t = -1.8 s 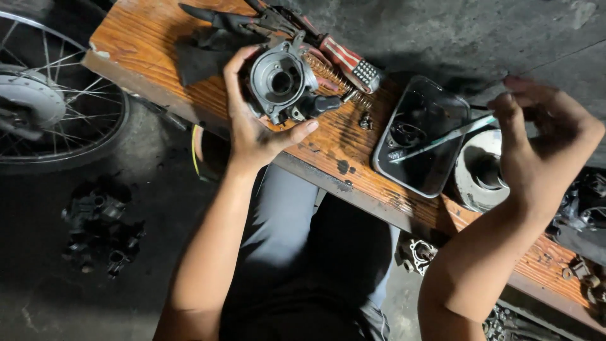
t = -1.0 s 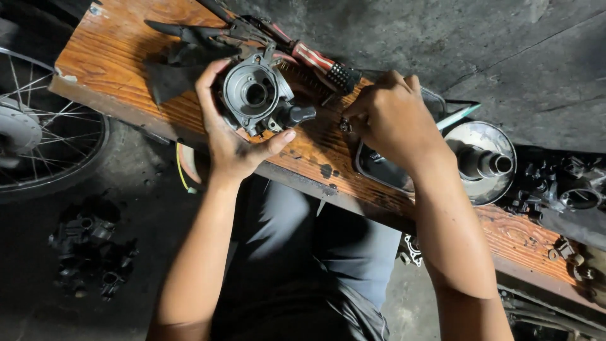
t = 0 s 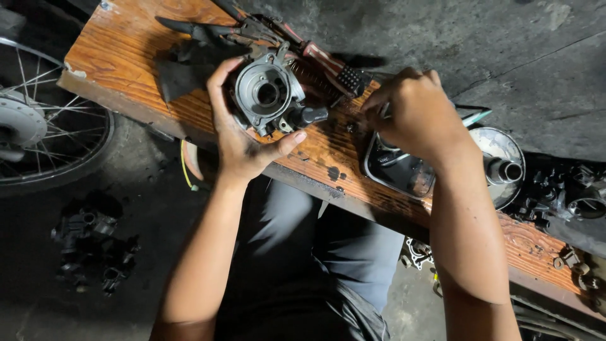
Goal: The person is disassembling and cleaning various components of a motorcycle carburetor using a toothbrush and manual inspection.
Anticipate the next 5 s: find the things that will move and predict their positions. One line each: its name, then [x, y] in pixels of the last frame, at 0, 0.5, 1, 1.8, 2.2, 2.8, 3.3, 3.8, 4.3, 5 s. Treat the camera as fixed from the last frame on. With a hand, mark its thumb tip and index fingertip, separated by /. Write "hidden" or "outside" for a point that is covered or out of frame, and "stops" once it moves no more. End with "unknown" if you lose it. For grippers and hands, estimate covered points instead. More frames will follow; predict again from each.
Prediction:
silver carburetor body: [268, 95] [266, 95] [271, 97] [278, 107] [279, 106] [270, 99] [268, 96] [271, 97] [273, 99] [270, 96]
stars-and-stripes screwdriver: [326, 64] [326, 64] [326, 64] [326, 64] [326, 64] [326, 64] [326, 64] [313, 69] [365, 69] [395, 130]
small metal screw: hidden hidden [354, 117] [306, 141] [305, 137] [296, 134] [293, 124] hidden hidden [295, 122]
left hand: [296, 135]/[239, 59] [296, 136]/[239, 59] [301, 137]/[242, 63] [310, 142]/[257, 74] [310, 138]/[260, 73] [296, 132]/[252, 67] [305, 127]/[246, 64] [300, 122]/[251, 68] [302, 126]/[251, 70] [300, 119]/[252, 65]
right hand: [377, 116]/[366, 111] [371, 118]/[362, 121] [361, 127]/[365, 121] [315, 153]/[311, 137] [310, 148]/[309, 135] [301, 144]/[299, 124] [342, 91]/[348, 73] [333, 81]/[339, 69] [390, 64]/[398, 23] [418, 119]/[423, 91]

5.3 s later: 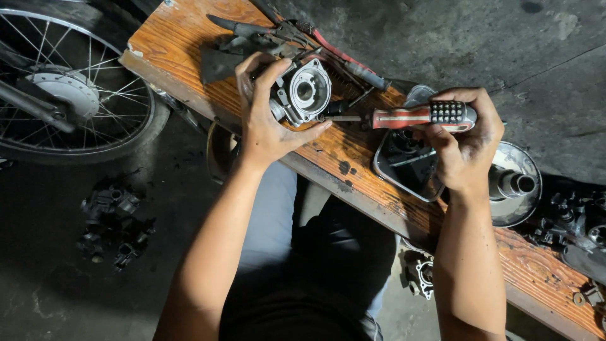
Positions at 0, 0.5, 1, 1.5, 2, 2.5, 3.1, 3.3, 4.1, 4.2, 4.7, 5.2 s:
stars-and-stripes screwdriver: [409, 117] [403, 125] [397, 128] [393, 124] [399, 118] [406, 110] [404, 116] [406, 113] [410, 112] [413, 108] [408, 116] [409, 128]
right hand: [432, 126]/[441, 102] [426, 143]/[441, 111] [423, 137]/[439, 112] [427, 134]/[443, 113] [426, 120]/[435, 122] [427, 131]/[438, 114] [428, 133]/[431, 122] [433, 135]/[433, 113] [425, 133]/[428, 112] [427, 131]/[432, 110] [421, 132]/[431, 108] [431, 123]/[430, 118]

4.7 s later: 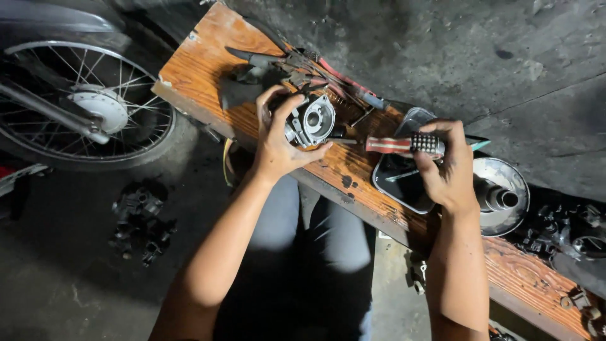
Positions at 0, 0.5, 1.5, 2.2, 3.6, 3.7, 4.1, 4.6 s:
silver carburetor body: [309, 120] [308, 119] [309, 151] [314, 125] stops
stars-and-stripes screwdriver: [396, 145] [396, 149] [402, 179] [399, 150] stops
left hand: [330, 140]/[303, 98] [331, 138]/[302, 93] [330, 172]/[301, 123] [330, 146]/[303, 97] [329, 151]/[301, 98] stops
right hand: [413, 153]/[422, 131] [421, 146]/[422, 140] [428, 191]/[436, 167] [425, 145]/[429, 148] [432, 144]/[430, 147] [423, 157]/[425, 139] [423, 152]/[427, 143] [427, 167]/[429, 136]

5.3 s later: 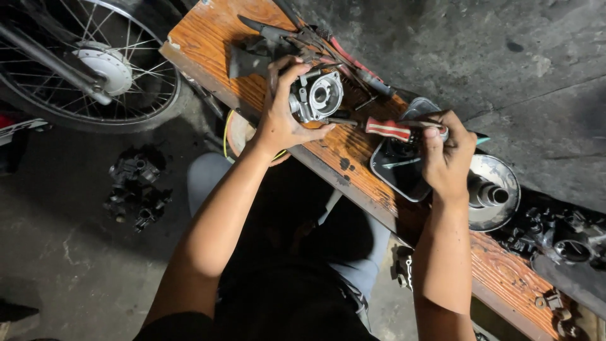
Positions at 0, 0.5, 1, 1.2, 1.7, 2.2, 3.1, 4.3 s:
right hand: [428, 127]/[424, 131] [420, 132]/[423, 122] [417, 139]/[425, 115] [417, 126]/[420, 125] [416, 134]/[426, 118] [418, 130]/[425, 121] [412, 137]/[427, 116] [415, 127]/[426, 119]

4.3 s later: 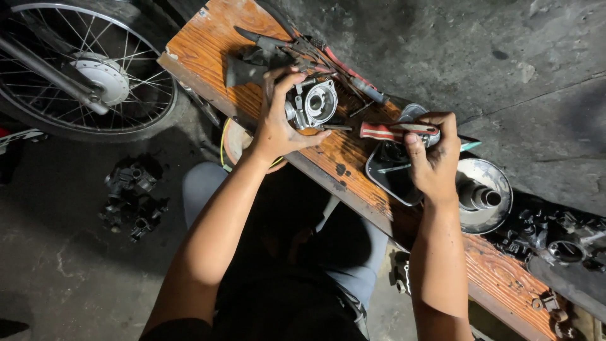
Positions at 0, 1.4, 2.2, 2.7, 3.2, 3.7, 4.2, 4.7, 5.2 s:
silver carburetor body: [312, 103] [312, 103] [310, 103] [309, 101] [308, 98] [309, 91] [310, 83] [309, 82] [318, 87]
stars-and-stripes screwdriver: [390, 133] [426, 122] [351, 77] [346, 80] stops
black diaphragm slide with needle: hidden hidden hidden hidden [400, 148] [400, 148] [404, 147] [420, 138] [414, 140]
left hand: [329, 127]/[304, 79] [326, 128]/[303, 77] [323, 127]/[299, 77] [324, 127]/[300, 78] [326, 127]/[295, 66] [328, 116]/[292, 55] [324, 107]/[294, 53] [320, 106]/[289, 52] [405, 140]/[406, 118]
right hand: [406, 133]/[417, 125] [461, 126]/[464, 118] [367, 102]/[363, 75] [403, 114]/[400, 87] [450, 138]/[448, 124] [422, 150]/[422, 139] [407, 158]/[412, 142] [434, 138]/[438, 136] [432, 143]/[436, 148]

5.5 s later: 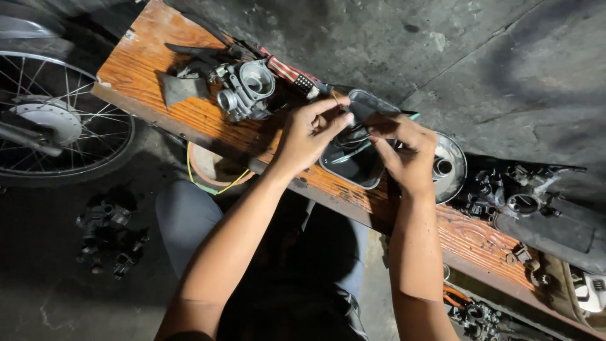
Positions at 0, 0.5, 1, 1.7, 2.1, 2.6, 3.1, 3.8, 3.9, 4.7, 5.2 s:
green toothbrush: [363, 149] [363, 149] [381, 148] [368, 167] [366, 170] [377, 165] [386, 163] [378, 152] [388, 146] [373, 123] [395, 133]
black diaphragm slide with needle: [352, 123] [354, 123] [350, 124] [354, 129] [353, 130] [349, 137] [356, 138] [355, 148] [357, 143] [355, 145] [350, 144]
left hand: [346, 122]/[346, 103] [351, 134]/[346, 115] [346, 134]/[342, 120] [345, 143]/[339, 137] [345, 145]/[337, 141] [347, 147]/[338, 140] [351, 149]/[345, 142] [350, 160]/[349, 153] [349, 156]/[348, 150] [351, 149]/[354, 123] [338, 148]/[332, 148]
right hand: [365, 130]/[369, 134] [384, 150]/[380, 137] [392, 155]/[389, 143] [374, 178]/[373, 171] [371, 179]/[371, 172] [380, 174]/[380, 168] [389, 175]/[389, 169] [379, 166]/[378, 160] [388, 157]/[389, 150] [369, 136]/[366, 142] [397, 154]/[400, 129]

